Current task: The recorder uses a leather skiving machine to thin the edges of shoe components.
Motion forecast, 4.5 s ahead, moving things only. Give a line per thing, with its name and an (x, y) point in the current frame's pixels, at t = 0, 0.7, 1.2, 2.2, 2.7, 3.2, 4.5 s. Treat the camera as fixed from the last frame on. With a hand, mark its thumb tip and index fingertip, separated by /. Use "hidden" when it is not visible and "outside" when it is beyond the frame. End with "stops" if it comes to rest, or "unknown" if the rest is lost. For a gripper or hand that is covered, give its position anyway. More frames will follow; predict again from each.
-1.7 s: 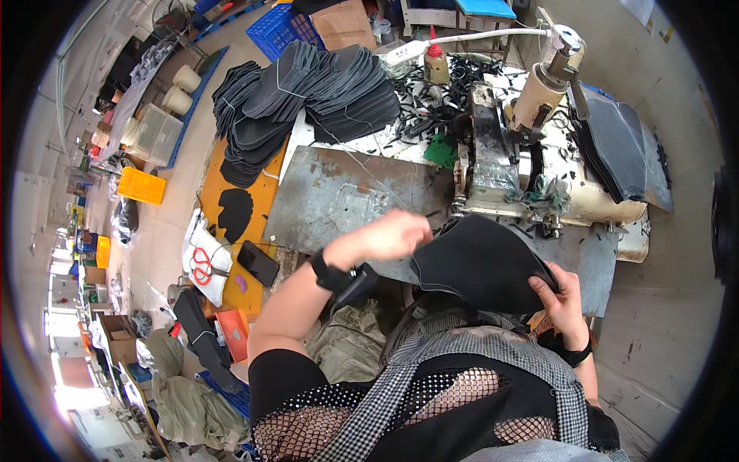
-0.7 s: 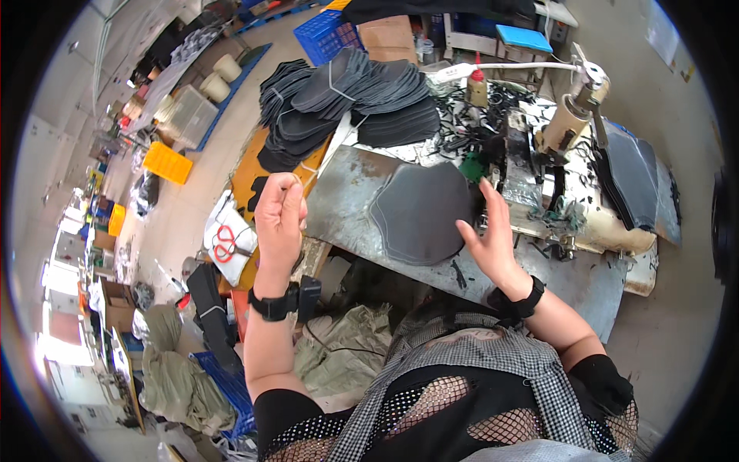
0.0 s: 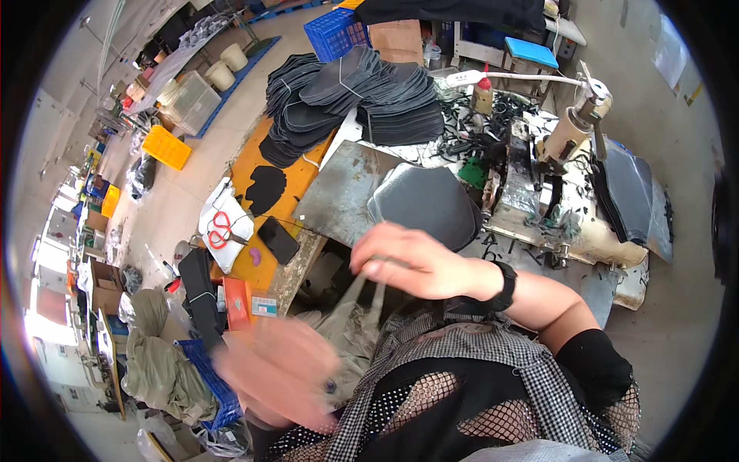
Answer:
pale green tie string: (356, 298) (480, 252) (454, 250) (478, 212) (486, 232) hidden hidden
left hand: (245, 358)/(255, 351) (477, 287)/(470, 311) (436, 283)/(437, 299) (488, 274)/(486, 215) (364, 226)/(376, 225) (371, 203)/(365, 186) (506, 135)/(511, 119)
right hand: (366, 295)/(367, 289) (527, 159)/(510, 178) (482, 197)/(483, 212) (469, 254)/(466, 226) (527, 188)/(516, 171) (599, 62)/(601, 37) (555, 248)/(558, 245)

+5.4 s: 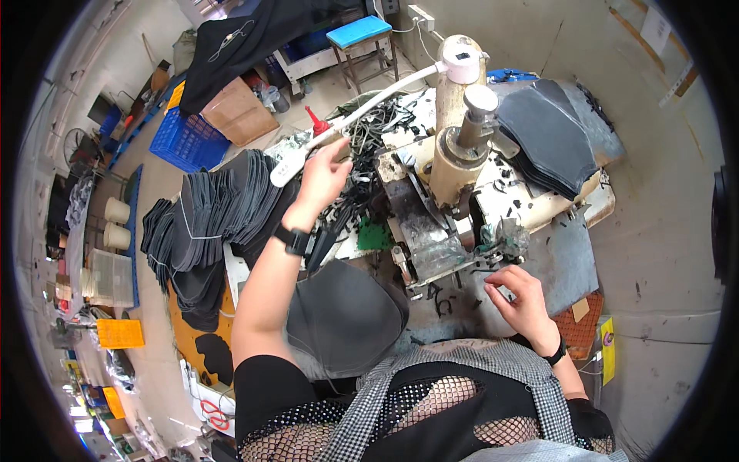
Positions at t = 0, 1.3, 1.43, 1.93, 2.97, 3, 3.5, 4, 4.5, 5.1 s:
stack of black leather pieces: (345, 318) (352, 330) (363, 322) (373, 327) (366, 325) stops
black leather shoe piece: hidden (348, 341) (360, 328) (370, 336) (413, 306) (412, 305) (530, 303) (489, 294) (457, 324) (526, 272)
left hand: (346, 164)/(343, 140) (267, 332)/(265, 334) (318, 334)/(292, 314) (338, 327)/(333, 303) (361, 256)/(346, 272) (360, 255)/(347, 270) (446, 263)/(443, 271) (424, 235)/(410, 245) (404, 267)/(402, 274) (425, 221)/(415, 234)
right hand: (490, 289)/(490, 282) (373, 327)/(361, 306) (384, 304)/(369, 277) (420, 314)/(408, 300) (477, 297)/(472, 279) (475, 295)/(470, 278) (567, 267)/(573, 249) (542, 283)/(545, 268) (533, 317)/(530, 305) (610, 253)/(611, 240)

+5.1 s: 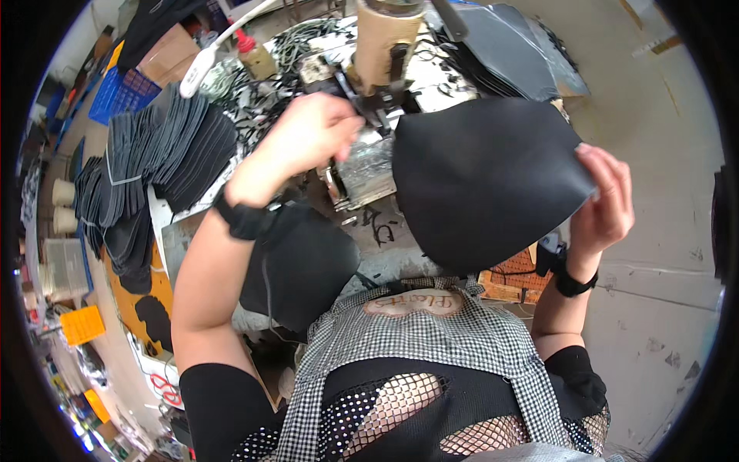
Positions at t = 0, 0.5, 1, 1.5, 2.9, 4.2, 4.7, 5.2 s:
black leather shoe piece: (485, 179) (523, 54) (510, 49) (508, 48) (512, 61) stops
black leather shoe piece: hidden (287, 261) (287, 261) (287, 261) (362, 225) (392, 223) (427, 255) (362, 230)
left hand: (355, 126)/(344, 144) (243, 269)/(219, 243) (235, 267)/(217, 252) (234, 264)/(217, 252) (310, 175)/(304, 185) (346, 137)/(339, 146) (359, 191)/(355, 196) (330, 142)/(327, 151)
right hand: (586, 170)/(589, 150) (569, 75)/(567, 75) (546, 70)/(547, 70) (542, 68)/(539, 69) (436, 221)/(424, 198) (481, 237)/(475, 221) (515, 236)/(521, 219) (470, 255)/(464, 238)

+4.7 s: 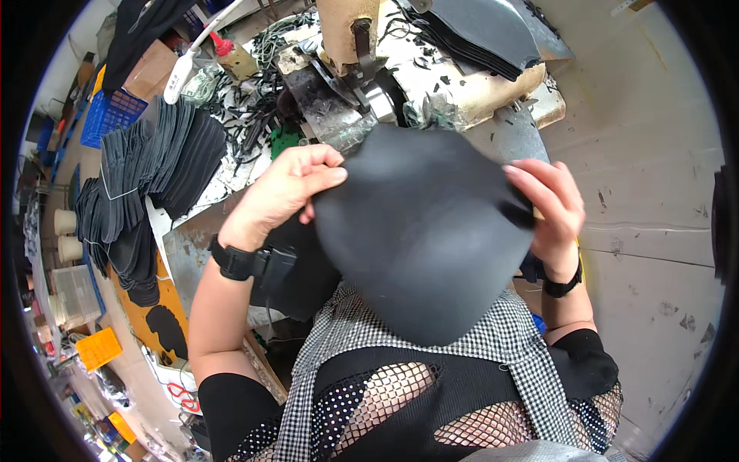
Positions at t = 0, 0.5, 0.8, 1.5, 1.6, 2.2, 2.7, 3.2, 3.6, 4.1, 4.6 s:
black leather shoe piece: (423, 229) (355, 209) (428, 166) (489, 24) (483, 20) (470, 17) (484, 19) stops
left hand: (345, 170)/(343, 175) (312, 126)/(311, 135) (346, 113)/(337, 119) (246, 253)/(220, 229) (246, 259)/(220, 235) (243, 262)/(223, 240) (241, 259)/(221, 237) (238, 257)/(220, 235) (237, 259)/(217, 237) stops
right hand: (510, 198)/(513, 179) (465, 223)/(456, 205) (518, 144)/(514, 123) (546, 36)/(549, 36) (537, 35)/(540, 36) (523, 37)/(522, 38) outside/(407, 18) outside (394, 123)/(380, 113) (363, 120)/(370, 105) (376, 140)/(380, 138)

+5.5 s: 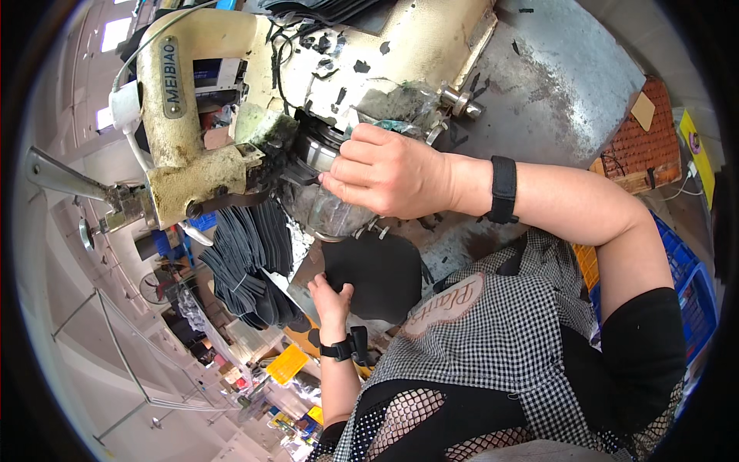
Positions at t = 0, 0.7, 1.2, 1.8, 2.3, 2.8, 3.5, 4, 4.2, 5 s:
small pink sharpening stone: hidden hidden (378, 371) (378, 371) (378, 371) (378, 371) (382, 365) (349, 364) (311, 301) hidden
left hand: (345, 286)/(323, 276) (349, 289)/(335, 286) (359, 346)/(359, 347) (363, 383)/(351, 381) (360, 379)/(355, 379) (346, 385)/(343, 385) (383, 362)/(385, 363) (354, 362)/(348, 360) (318, 307)/(308, 297) (350, 126)/(346, 115)
right hand: (361, 195)/(351, 183) (376, 167)/(351, 164) (434, 204)/(423, 209) (426, 214)/(418, 218) (432, 216)/(424, 219) (433, 221)/(426, 224) (445, 211)/(440, 212) outside outside outside

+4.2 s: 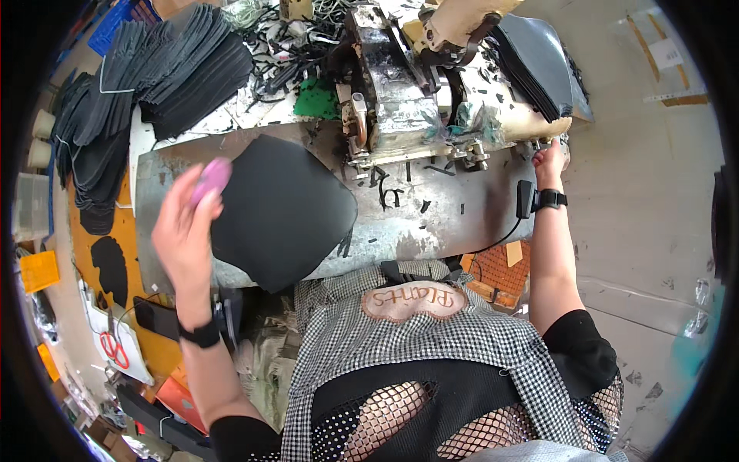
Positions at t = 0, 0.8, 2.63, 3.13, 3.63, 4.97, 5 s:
small pink sharpening stone: (212, 180) hidden hidden (282, 119) (147, 270) hidden hidden
left hand: (206, 196)/(198, 176) (392, 95)/(387, 87) (371, 99)/(370, 91) (272, 127)/(268, 120) (146, 280)/(140, 279) (220, 230)/(189, 203) (220, 231)/(189, 202)
right hand: (554, 136)/(545, 144) (550, 144)/(551, 156) (466, 145)/(482, 135) (452, 173)/(458, 170) (474, 152)/(461, 158) (464, 158)/(468, 158) (460, 160)/(463, 161)

